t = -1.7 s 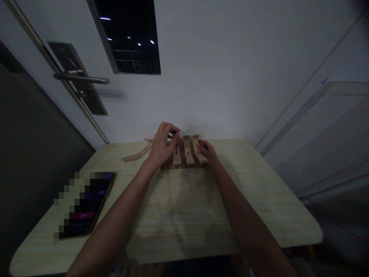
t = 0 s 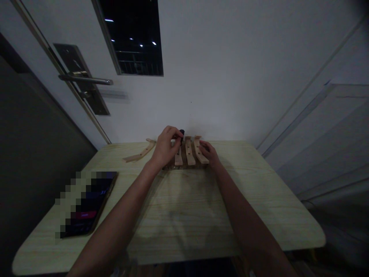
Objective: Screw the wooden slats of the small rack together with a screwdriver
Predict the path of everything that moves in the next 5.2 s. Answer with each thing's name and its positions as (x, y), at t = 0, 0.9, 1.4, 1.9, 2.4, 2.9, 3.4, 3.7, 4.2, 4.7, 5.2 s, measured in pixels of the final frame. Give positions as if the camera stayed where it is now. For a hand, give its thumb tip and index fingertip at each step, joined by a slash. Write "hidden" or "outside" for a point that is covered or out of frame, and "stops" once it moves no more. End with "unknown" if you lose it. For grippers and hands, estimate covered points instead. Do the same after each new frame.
left hand: (177, 140)/(182, 138) (181, 138)/(181, 134) (179, 139)/(184, 133) (182, 138)/(183, 134) (179, 138)/(183, 134) (180, 138)/(182, 134) (181, 138)/(182, 134) (180, 139)/(182, 135) (180, 139)/(182, 135) (185, 139)/(185, 133) (179, 138)/(185, 131)

